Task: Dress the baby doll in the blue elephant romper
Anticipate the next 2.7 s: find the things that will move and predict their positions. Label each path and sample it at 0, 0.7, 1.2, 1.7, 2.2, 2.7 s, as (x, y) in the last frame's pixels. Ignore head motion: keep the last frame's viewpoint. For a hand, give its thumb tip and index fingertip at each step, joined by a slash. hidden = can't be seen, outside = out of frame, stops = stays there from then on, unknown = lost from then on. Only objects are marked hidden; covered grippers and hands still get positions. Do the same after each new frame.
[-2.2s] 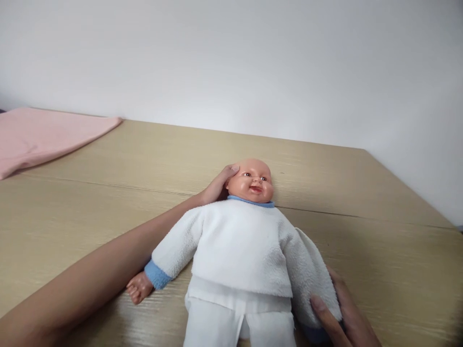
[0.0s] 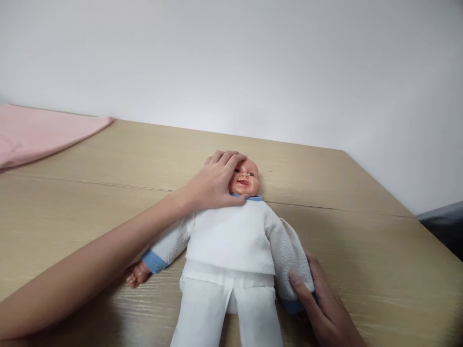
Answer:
left hand: (244, 196)/(249, 162) (229, 188)/(245, 163) (224, 188)/(243, 161) (236, 194)/(242, 161) (237, 188)/(240, 158) (233, 189)/(240, 157)

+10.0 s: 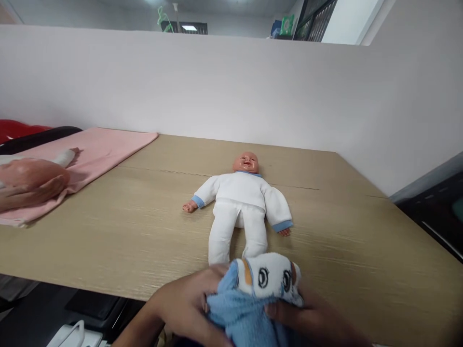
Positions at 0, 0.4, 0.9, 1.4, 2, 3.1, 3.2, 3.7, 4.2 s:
blue elephant romper: (253, 307) (254, 312) (243, 324) (225, 307) (228, 309) (244, 287) (244, 285) (245, 274) (244, 264)
left hand: outside/(240, 334) (229, 315)/(243, 302) (222, 331)/(235, 304) (207, 284)/(207, 268) (207, 296)/(211, 280) (223, 275)/(230, 240) (222, 271)/(230, 239) (219, 258)/(226, 241) (223, 245)/(220, 246)
right hand: (262, 302)/(242, 277) outside/(234, 288) outside/(218, 287) (233, 288)/(231, 294) (235, 292)/(230, 282) (253, 275)/(244, 235) (252, 270)/(243, 242) (249, 261)/(243, 254) (240, 256)/(237, 244)

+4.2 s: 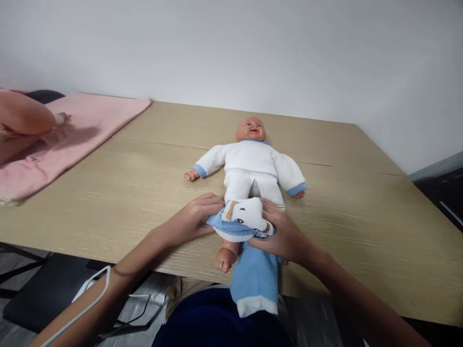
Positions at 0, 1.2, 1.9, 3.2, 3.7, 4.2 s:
blue elephant romper: (248, 241) (266, 235) (269, 229) (272, 215) (277, 216) (275, 242)
left hand: (226, 223)/(224, 223) (281, 219)/(276, 211) (272, 226)/(274, 224) (263, 221)/(259, 217) (278, 224)/(273, 217) (270, 228)/(273, 221)
right hand: (244, 232)/(241, 222) (281, 210)/(272, 199) (298, 236)/(277, 223) (319, 229)/(298, 238) (289, 219)/(288, 211) (280, 258)/(286, 262)

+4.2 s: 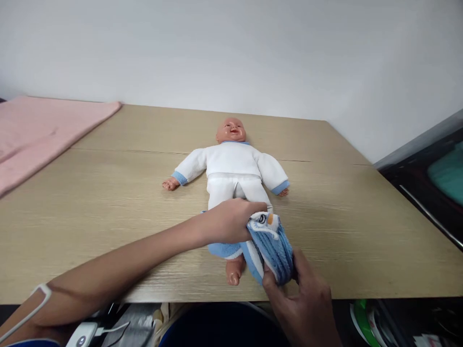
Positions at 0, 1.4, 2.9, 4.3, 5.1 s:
blue elephant romper: (263, 245) (266, 242) (260, 228) (247, 218) (238, 199)
left hand: (258, 231)/(261, 223) (259, 239)/(259, 217) (252, 227)/(257, 212) (238, 223)/(222, 220) (217, 173)/(212, 177)
right hand: (270, 262)/(276, 265) (278, 250)/(282, 245) (276, 234)/(273, 225) (264, 190)/(264, 191) (249, 170)/(255, 174)

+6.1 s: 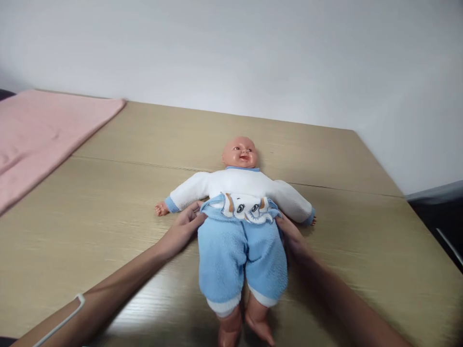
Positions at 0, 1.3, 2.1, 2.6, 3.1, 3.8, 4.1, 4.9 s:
blue elephant romper: (242, 247) (236, 230) (239, 232) (240, 230) (237, 228) (236, 231) (235, 232) (232, 233)
left hand: (212, 208)/(210, 212) (209, 192)/(211, 194) (210, 202)/(211, 199) (217, 202)/(219, 201) (202, 190)/(206, 191) (200, 187)/(209, 190) (203, 187)/(207, 191) (201, 179)/(199, 183)
right hand: (271, 211)/(260, 207) (272, 201)/(261, 198) (270, 215)/(271, 213) (268, 201)/(256, 204) (279, 201)/(267, 200) (275, 206)/(270, 202) (268, 199)/(270, 198) (238, 167)/(229, 167)

